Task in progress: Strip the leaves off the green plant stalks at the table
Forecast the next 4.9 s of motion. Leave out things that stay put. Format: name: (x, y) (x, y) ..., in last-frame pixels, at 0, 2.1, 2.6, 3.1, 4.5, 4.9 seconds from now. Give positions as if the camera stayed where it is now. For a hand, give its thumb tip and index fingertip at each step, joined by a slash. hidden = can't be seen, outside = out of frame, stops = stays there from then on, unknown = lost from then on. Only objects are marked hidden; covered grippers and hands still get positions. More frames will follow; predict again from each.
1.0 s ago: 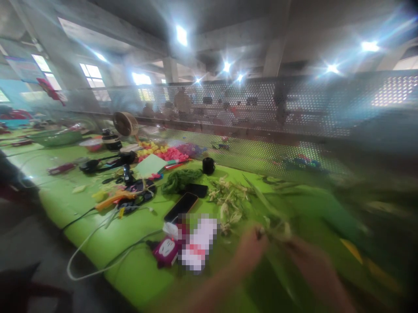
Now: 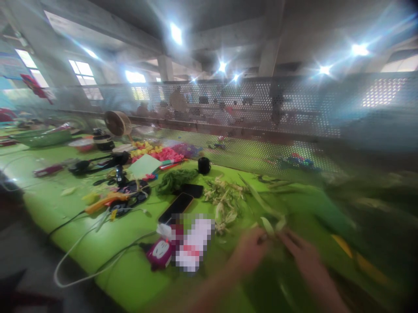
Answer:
green stalk with long leaves: (274, 238) (265, 249) (256, 234) (257, 236) (261, 238) (256, 234)
left hand: (270, 244)/(273, 246) (278, 265)/(276, 264) (253, 218)/(252, 221) (257, 223)/(255, 228) (262, 228)/(259, 232) (256, 223)/(253, 227)
right hand: (281, 233)/(277, 235) (272, 249)/(265, 244) (263, 249)/(259, 246) (260, 253)/(252, 242) (266, 247)/(261, 249) (266, 259)/(259, 261)

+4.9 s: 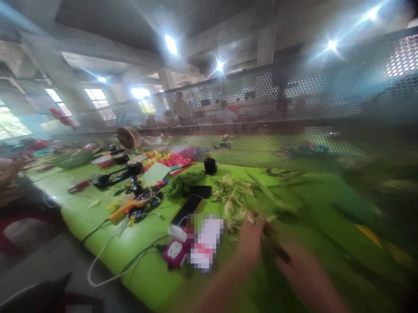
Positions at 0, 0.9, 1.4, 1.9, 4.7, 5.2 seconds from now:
green stalk with long leaves: (267, 230) (288, 241) (287, 249) (284, 234) (278, 231) (280, 233)
left hand: (265, 218)/(263, 222) (287, 248)/(291, 253) (295, 268)/(292, 261) (284, 231)/(288, 235) (278, 224)/(281, 226) (279, 226)/(281, 229)
right hand: (280, 254)/(274, 257) (296, 227)/(294, 223) (290, 234)/(289, 239) (298, 225)/(296, 219) (284, 236)/(286, 244) (286, 234)/(288, 241)

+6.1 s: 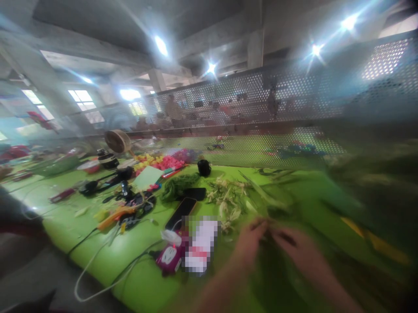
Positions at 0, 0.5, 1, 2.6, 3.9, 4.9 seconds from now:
green stalk with long leaves: (269, 230) (271, 231) (271, 230) (270, 229) (278, 231) (280, 242)
left hand: (270, 223)/(272, 223) (273, 224)/(273, 229) (271, 224)/(272, 225) (270, 224)/(271, 222) (288, 237)/(295, 236) (285, 250)/(292, 250)
right hand: (275, 234)/(273, 243) (280, 235)/(282, 243) (280, 228)/(276, 233) (277, 233)/(278, 238) (286, 225)/(284, 233) (283, 229)/(282, 233)

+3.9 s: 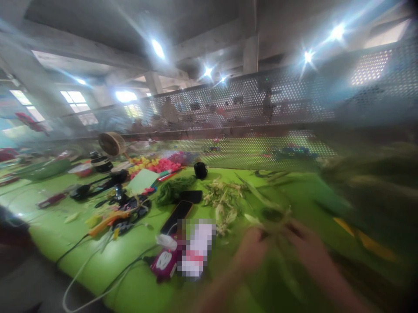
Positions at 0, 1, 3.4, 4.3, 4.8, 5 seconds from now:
green stalk with long leaves: (272, 232) (275, 243) (276, 242) (262, 226) (261, 227) (262, 231)
left hand: (283, 238)/(289, 237) (280, 251)/(287, 250) unknown
right hand: (280, 226)/(278, 234) (278, 231)/(277, 234) (279, 229)/(279, 234) (277, 228)/(279, 224) (271, 235)/(270, 238) (270, 237)/(265, 225)

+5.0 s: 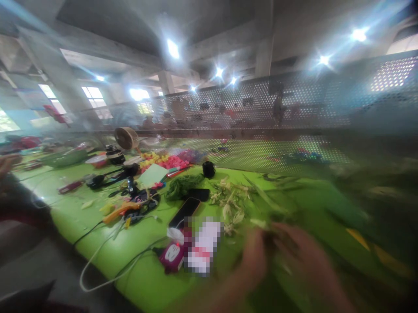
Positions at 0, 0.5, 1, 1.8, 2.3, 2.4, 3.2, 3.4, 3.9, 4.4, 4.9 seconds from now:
green stalk with long leaves: (270, 235) (272, 233) (275, 234) (276, 235) (272, 234) (273, 235) (276, 232) (277, 231) (280, 239) (280, 237) (278, 240)
left hand: (277, 237)/(276, 240) (273, 229)/(273, 236) stops
right hand: (278, 241)/(274, 228) (284, 240)/(282, 239) (281, 240)/(278, 241) (286, 235)/(281, 228) (283, 242)/(274, 238) (282, 240)/(278, 239) (279, 234)/(279, 237) (284, 231)/(281, 231) (284, 234)/(283, 234) (289, 230)/(287, 230) (286, 237)/(284, 238)

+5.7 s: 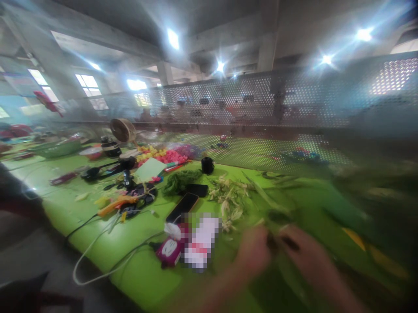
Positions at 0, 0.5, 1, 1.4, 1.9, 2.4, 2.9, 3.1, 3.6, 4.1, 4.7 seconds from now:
green stalk with long leaves: (274, 239) (272, 238) (268, 231) (266, 227) (266, 228) (266, 228) (277, 232) (277, 232) (281, 236) (278, 243) (274, 230)
left hand: (272, 247)/(274, 248) (273, 247)/(277, 249) (275, 229)/(271, 232) (265, 216)/(266, 218) (264, 218)/(263, 221) (267, 218)/(265, 226) (276, 230)/(274, 235) (276, 230)/(276, 236) (280, 233)/(284, 248) (282, 250)/(285, 260) (268, 222)/(274, 230)
right hand: (279, 240)/(280, 248) (281, 241)/(273, 238) (282, 241)/(274, 234) (275, 238)/(269, 231) (274, 243)/(269, 246) (275, 240)/(271, 240) (290, 229)/(289, 236) (292, 229)/(290, 233) (292, 227)/(294, 234) (283, 235)/(281, 236) (290, 226)/(287, 225)

